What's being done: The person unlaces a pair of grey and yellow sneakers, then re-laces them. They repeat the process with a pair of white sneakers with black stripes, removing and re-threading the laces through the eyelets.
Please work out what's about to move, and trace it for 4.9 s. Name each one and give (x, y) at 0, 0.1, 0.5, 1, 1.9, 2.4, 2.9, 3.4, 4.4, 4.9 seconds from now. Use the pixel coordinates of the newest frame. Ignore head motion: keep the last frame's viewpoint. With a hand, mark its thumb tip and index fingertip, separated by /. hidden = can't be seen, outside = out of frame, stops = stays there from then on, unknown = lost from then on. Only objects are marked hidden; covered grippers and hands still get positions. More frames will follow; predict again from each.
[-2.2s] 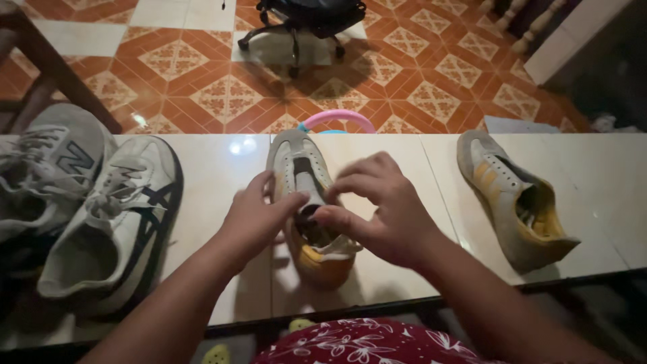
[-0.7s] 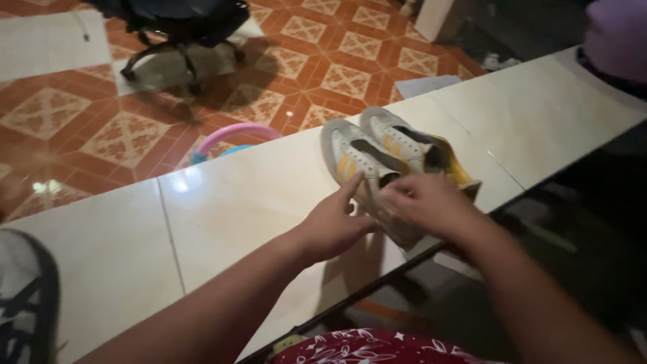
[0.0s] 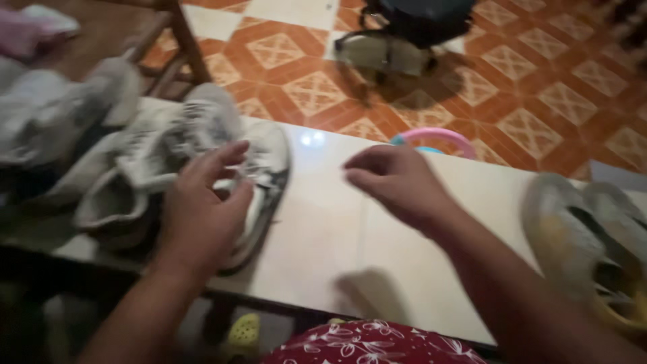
white sneaker with black stripes: (257, 192) (257, 192) (304, 203) (353, 214) (388, 213) (384, 215) (392, 216) (391, 216) (406, 221) (404, 215)
white shoelace: (257, 167) (257, 167) (295, 168) (363, 193) (411, 187) (411, 181) (404, 190) (399, 188) (439, 195) (429, 186)
left hand: (250, 186)/(246, 148) (222, 194)/(223, 158) (293, 209)/(306, 168) (359, 209)/(360, 174) (391, 209)/(389, 195) (402, 178)/(404, 184) (353, 147)/(330, 145) (395, 210)/(409, 186) (426, 186)/(415, 203) (401, 184)/(398, 203)
right hand: (352, 175)/(348, 171) (288, 184)/(297, 180) (328, 190)/(338, 169) (381, 219)/(379, 220) (550, 197)/(547, 204) (423, 213)/(416, 203) (465, 200)/(461, 211) (408, 219)/(428, 185) (442, 222)/(451, 217) (435, 217)/(449, 217)

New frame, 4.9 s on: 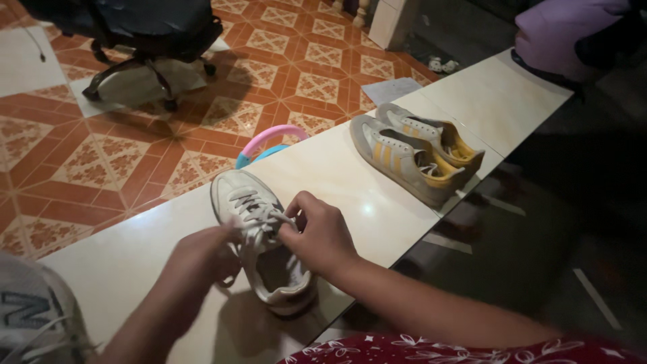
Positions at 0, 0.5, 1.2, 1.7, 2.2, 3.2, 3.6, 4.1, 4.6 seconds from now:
white sneaker with black stripes: (263, 241) (264, 238) (260, 242) (255, 244) (255, 247) (254, 246) (266, 254) (257, 254) (254, 247)
white shoelace: (255, 214) (241, 222) (231, 219) (238, 211) (245, 213) (255, 207) (277, 221) (252, 223) (234, 223)
left hand: (237, 222)/(248, 239) (158, 218)/(157, 217) (243, 243)/(217, 218) (222, 230)/(199, 204) (226, 235)/(213, 231) (223, 225)/(217, 213) (249, 251)/(243, 220) (240, 246)/(240, 230) (208, 220)/(219, 221)
right hand: (284, 225)/(294, 217) (285, 221)/(298, 220) (257, 237)/(255, 220) (255, 212)/(253, 223) (266, 229)/(265, 233) (346, 161)/(352, 162) (299, 181)/(303, 176) (272, 243)/(274, 218) (281, 245)/(273, 202)

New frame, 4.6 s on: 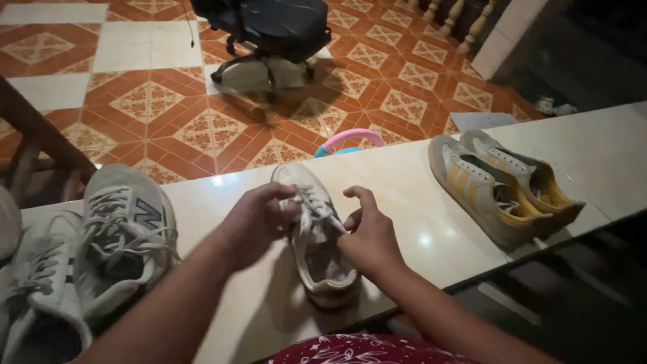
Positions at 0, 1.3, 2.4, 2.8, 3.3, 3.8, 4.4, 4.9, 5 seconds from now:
white sneaker with black stripes: (318, 233) (320, 240) (312, 237) (305, 238) (295, 238) (292, 232) (274, 239) (280, 238) (282, 240)
white shoelace: (311, 204) (313, 209) (311, 202) (297, 204) (300, 193) (303, 190) (295, 204) stops
left hand: (292, 194)/(300, 199) (282, 236)/(290, 248) (289, 213)/(278, 195) (287, 220)/(275, 220) (267, 201)/(263, 212) (262, 202)/(261, 210) (243, 210)/(239, 217) (277, 220)/(280, 200) (277, 219)/(281, 202)
right hand: (345, 238)/(349, 197) (340, 223)/(350, 222) (336, 216)/(343, 203) (318, 227)/(309, 204) (355, 197)/(355, 196) (369, 169)/(366, 187) (408, 162)/(402, 174) (313, 221)/(324, 185) (293, 237)/(301, 194)

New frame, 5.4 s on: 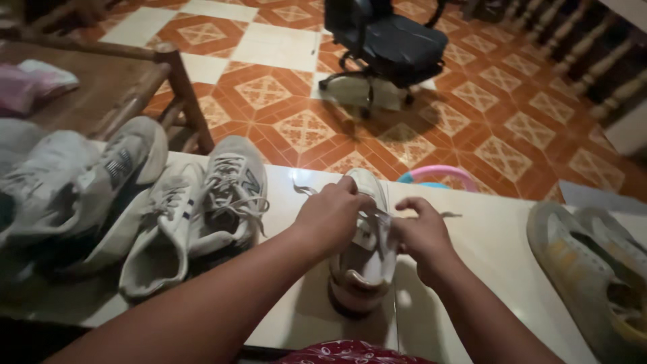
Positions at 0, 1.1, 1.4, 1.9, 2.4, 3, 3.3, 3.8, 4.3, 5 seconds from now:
white sneaker with black stripes: (362, 241) (349, 253) (352, 248) (356, 247) (353, 246) (352, 246) (358, 244) (358, 234) (360, 239) (381, 239)
white shoelace: (370, 210) (353, 225) (335, 219) (335, 219) (328, 222) (319, 220) (341, 213) (351, 201) (377, 203) (411, 209)
left hand: (350, 217)/(371, 210) (356, 213)/(352, 228) (316, 205)/(318, 218) (314, 191)/(336, 217) (283, 216)/(295, 227) (248, 188)/(260, 197) (322, 203)/(303, 206) (342, 223)/(329, 191) (335, 200)/(328, 174) (352, 205)/(343, 171)
right hand: (390, 224)/(396, 206) (351, 229)/(352, 218) (354, 225)/(359, 209) (356, 224)/(358, 212) (355, 224)/(358, 214) (356, 222)/(359, 211) (371, 219)/(359, 206) (378, 229)/(369, 213) (416, 207)/(419, 222) (513, 236)/(504, 262)

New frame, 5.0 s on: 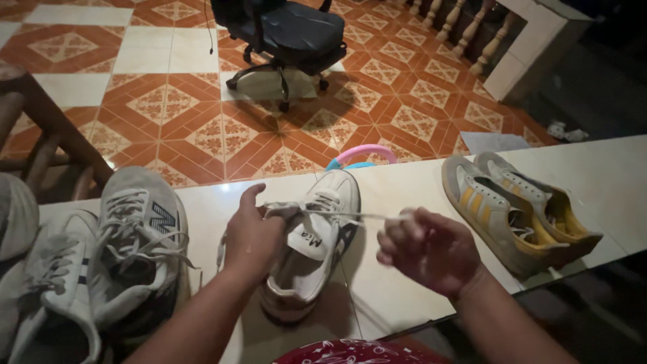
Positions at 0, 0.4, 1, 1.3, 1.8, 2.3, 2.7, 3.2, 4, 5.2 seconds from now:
white sneaker with black stripes: (311, 243) (307, 240) (307, 246) (308, 241) (327, 248) (333, 244) (333, 244) (333, 245) (332, 245) (328, 249)
white shoelace: (329, 209) (329, 205) (332, 208) (327, 209) (342, 213) (347, 213) (343, 211) (337, 211) (318, 209) (317, 214)
left hand: (275, 216)/(258, 182) (283, 213)/(273, 190) (276, 222)/(279, 201) (278, 221)/(277, 195) (334, 216)/(337, 201) (344, 230)/(328, 215) (339, 225)/(327, 217) (334, 208)/(337, 213) (290, 200)/(289, 198) (316, 224)/(295, 230)
right hand: (420, 214)/(417, 239) (450, 209)/(431, 220) (439, 189)/(436, 206) (464, 197)/(460, 208) (339, 244)/(346, 208) (354, 236)/(360, 209) (366, 237)/(371, 207) (359, 229)/(371, 208) (360, 234)/(364, 223) (357, 238)/(357, 223)

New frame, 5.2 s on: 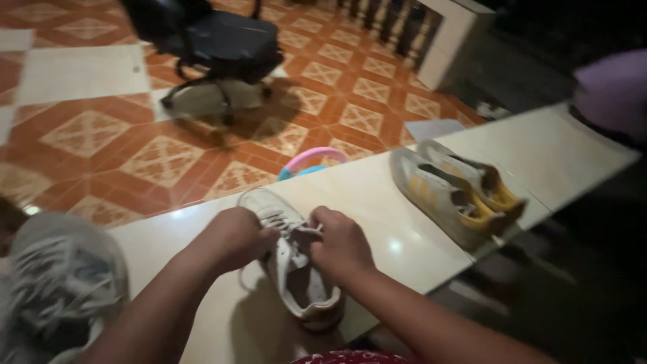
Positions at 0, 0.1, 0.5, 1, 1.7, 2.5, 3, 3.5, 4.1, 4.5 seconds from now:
white sneaker with black stripes: (291, 258) (292, 257) (294, 255) (290, 260) (276, 260) (276, 257) (269, 262) (264, 267) (267, 256) (268, 257)
white shoelace: (275, 224) (280, 225) (278, 225) (273, 228) (270, 221) (263, 218) (275, 222) (273, 224) (274, 212) (277, 215)
left hand: (275, 235)/(255, 245) (276, 232)/(263, 242) (276, 244)/(262, 243) (267, 227)/(278, 235) (283, 246)/(255, 234) (253, 246)/(239, 234) (241, 242)/(237, 236) (249, 241)/(232, 237) (234, 243)/(228, 236) (239, 243)/(232, 236)
right hand: (318, 241)/(315, 226) (317, 238)/(316, 226) (315, 238)/(315, 225) (314, 235)/(315, 226) (287, 243)/(298, 217) (290, 237)/(278, 216) (314, 186)/(315, 209) (337, 204)/(326, 216) (374, 165)/(364, 173) (383, 169)/(384, 169)

